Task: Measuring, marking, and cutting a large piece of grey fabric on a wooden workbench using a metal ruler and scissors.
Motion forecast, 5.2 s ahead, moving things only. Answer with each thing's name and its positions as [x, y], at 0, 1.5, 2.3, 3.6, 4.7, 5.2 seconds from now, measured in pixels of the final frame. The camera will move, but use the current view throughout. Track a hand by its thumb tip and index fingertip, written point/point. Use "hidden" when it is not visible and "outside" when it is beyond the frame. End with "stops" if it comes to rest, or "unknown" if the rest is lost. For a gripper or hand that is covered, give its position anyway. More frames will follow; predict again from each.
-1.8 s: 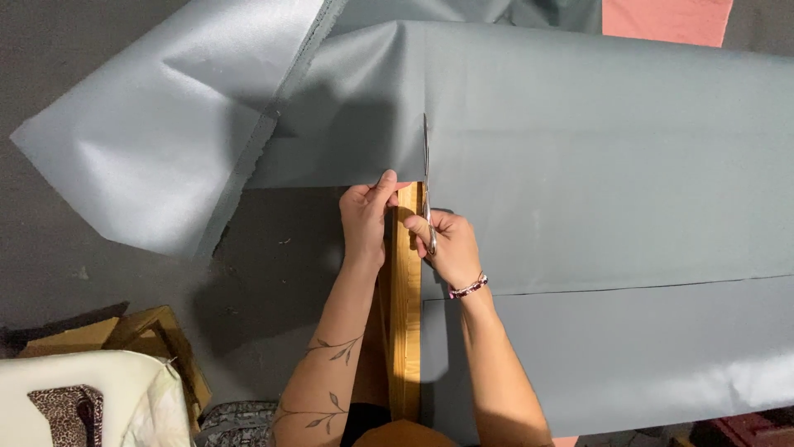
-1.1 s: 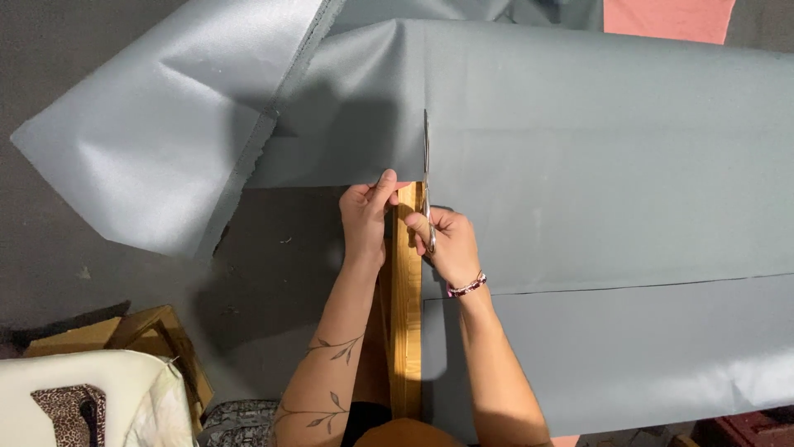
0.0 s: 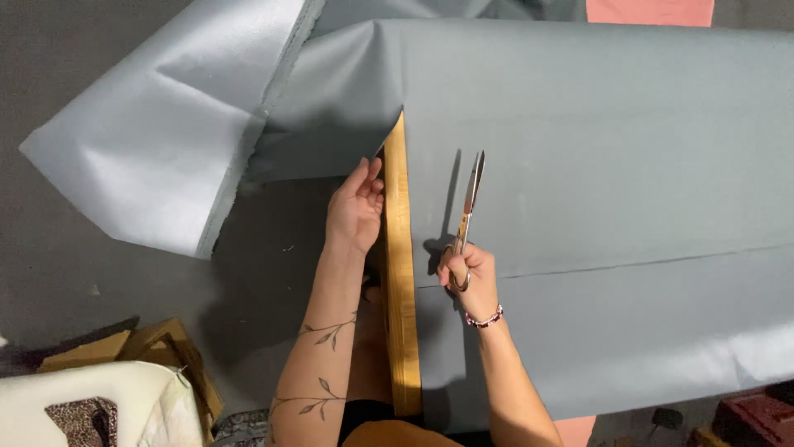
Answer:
metal scissors: [465, 223] outside outside outside stops
large grey fabric sheet: [583, 217] [773, 222] [766, 226] [724, 197] [703, 181] [713, 181]
left hand: [366, 160]/[370, 163] [725, 307]/[753, 206] [729, 297]/[749, 199] [688, 151]/[708, 94] [649, 121]/[659, 86] [666, 124]/[679, 86]
right hand: [444, 246]/[442, 282] outside outside [785, 287]/[787, 282] [782, 289]/[784, 283] [754, 333]/[733, 342]

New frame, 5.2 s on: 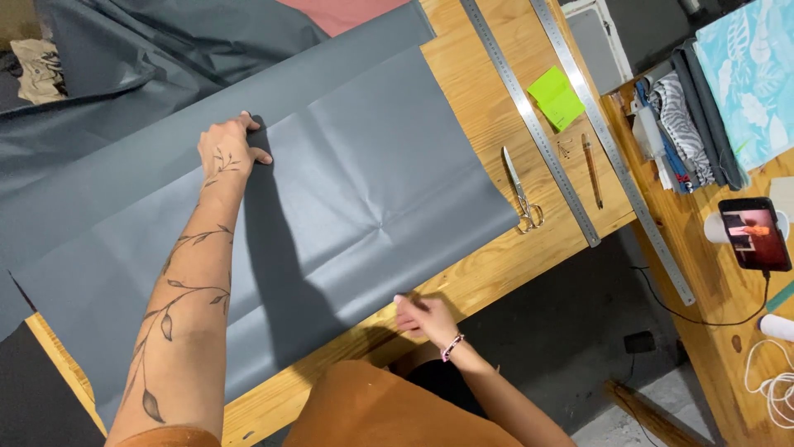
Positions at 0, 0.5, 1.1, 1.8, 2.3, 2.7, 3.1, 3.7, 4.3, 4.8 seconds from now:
large grey fabric sheet: [267, 205] [269, 212] [277, 209] [280, 223] [313, 228] [306, 238] [310, 236] [318, 231] [285, 233] [280, 228]
left hand: [265, 161]/[253, 131] [268, 214]/[255, 196] [187, 407]/[192, 436] [233, 389]/[234, 405] [270, 419]/[273, 431] outside [210, 335]/[165, 323] [187, 311]/[121, 306] [180, 309]/[121, 301] [177, 304]/[124, 297]
right hand: [394, 298]/[398, 310] [390, 294]/[404, 286] [378, 286]/[398, 281] [424, 274]/[437, 276] [461, 304]/[476, 300] [463, 299]/[481, 309] [463, 302]/[477, 312] [463, 303]/[502, 305] [405, 160]/[424, 132] [421, 143]/[433, 112]

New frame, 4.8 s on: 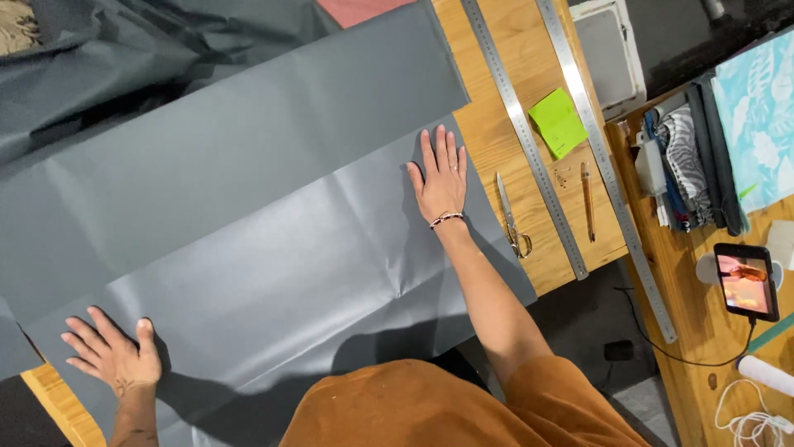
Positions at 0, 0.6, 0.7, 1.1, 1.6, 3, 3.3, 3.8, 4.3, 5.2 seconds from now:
large grey fabric sheet: [261, 236] [275, 248] [278, 252] [255, 254] [255, 254] [255, 254] [255, 233] [257, 235] [267, 234] [261, 223]
left hand: [143, 322]/[88, 311] [228, 283]/[172, 264] [313, 285]/[277, 251] [166, 306]/[111, 286] [101, 322]/[37, 306] [332, 266]/[311, 237] [335, 266]/[316, 236] [334, 262]/[316, 233] [317, 231]/[283, 201] [292, 196]/[248, 168]
right hand: [411, 165]/[426, 133] [402, 169]/[419, 129] [401, 169]/[421, 130] [396, 170]/[415, 136] [395, 166]/[413, 134] [402, 166]/[427, 127] [416, 184]/[429, 153] [403, 214]/[414, 177] [404, 214]/[416, 176] [495, 212]/[502, 205]

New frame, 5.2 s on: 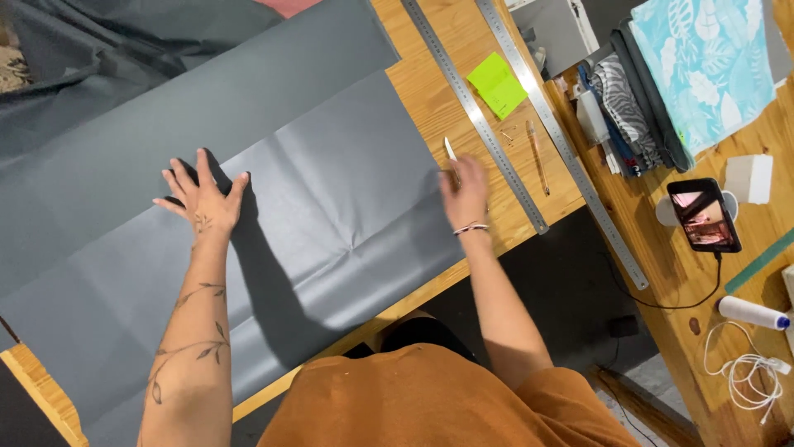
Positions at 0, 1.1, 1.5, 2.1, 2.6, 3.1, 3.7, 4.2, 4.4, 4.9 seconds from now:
shorter metal ruler: [471, 109] [468, 122] [406, 184] [400, 229] [394, 219] [392, 216] [396, 219] [396, 221] [396, 224] [397, 234]
left hand: [244, 173]/[201, 150] [353, 238]/[320, 202] [361, 249]/[324, 200] [384, 218]/[365, 171] [393, 215]/[365, 170] [392, 216]/[366, 170] [388, 218]/[365, 171] [357, 215]/[348, 186] [381, 211]/[364, 180] [395, 208]/[377, 176]
right hand: [440, 172]/[446, 165] [503, 186]/[512, 172] [445, 282]/[450, 264] [432, 301]/[436, 285] [429, 296]/[436, 282] [436, 262]/[437, 241] [427, 263]/[437, 241] [425, 262]/[436, 242] [425, 261]/[437, 241] [451, 229]/[457, 214]

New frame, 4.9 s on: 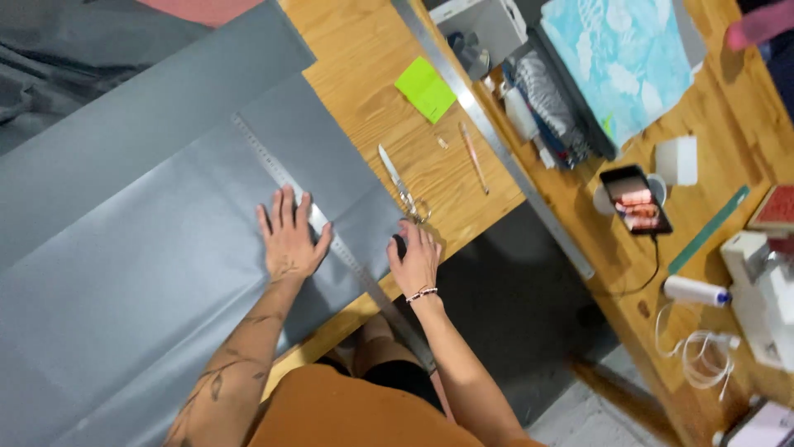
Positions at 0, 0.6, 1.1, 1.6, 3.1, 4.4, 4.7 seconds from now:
shorter metal ruler: [340, 251] [337, 242] [337, 243] hidden [339, 245] [312, 219] [312, 219]
green sticky note pad: [426, 89] [424, 91] [405, 97] stops
right hand: [392, 241]/[397, 225] [436, 127]/[442, 106] [403, 138]/[412, 124] [411, 154]/[415, 127] [402, 253]/[402, 248] [354, 283]/[368, 252] [355, 281]/[369, 250]

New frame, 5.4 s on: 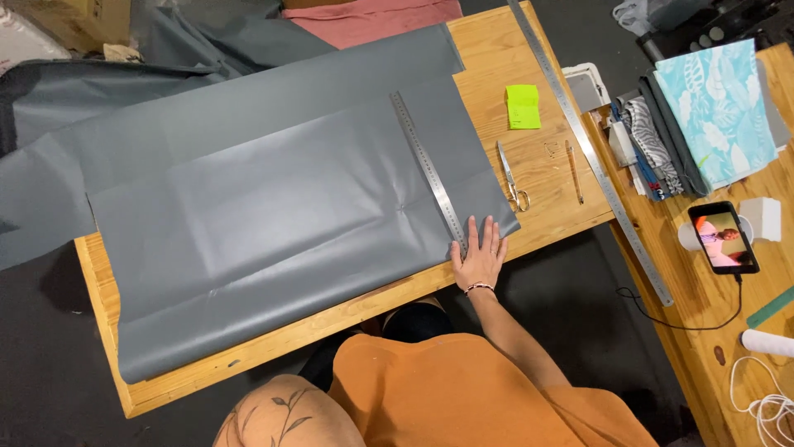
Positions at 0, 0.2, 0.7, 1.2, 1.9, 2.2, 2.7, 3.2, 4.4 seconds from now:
shorter metal ruler: [435, 183] [435, 183] [435, 183] [435, 183] [435, 183] [435, 183] [433, 176] [415, 163] [297, 268]
left hand: [345, 163]/[367, 153] [368, 204]/[385, 192] unknown
right hand: [453, 245]/[471, 219] [453, 246]/[471, 220] [455, 248]/[472, 222] [455, 248]/[472, 223] [454, 245]/[471, 221] [455, 243]/[472, 219] [454, 245]/[469, 235] [444, 226]/[453, 213] [313, 271]/[300, 259]

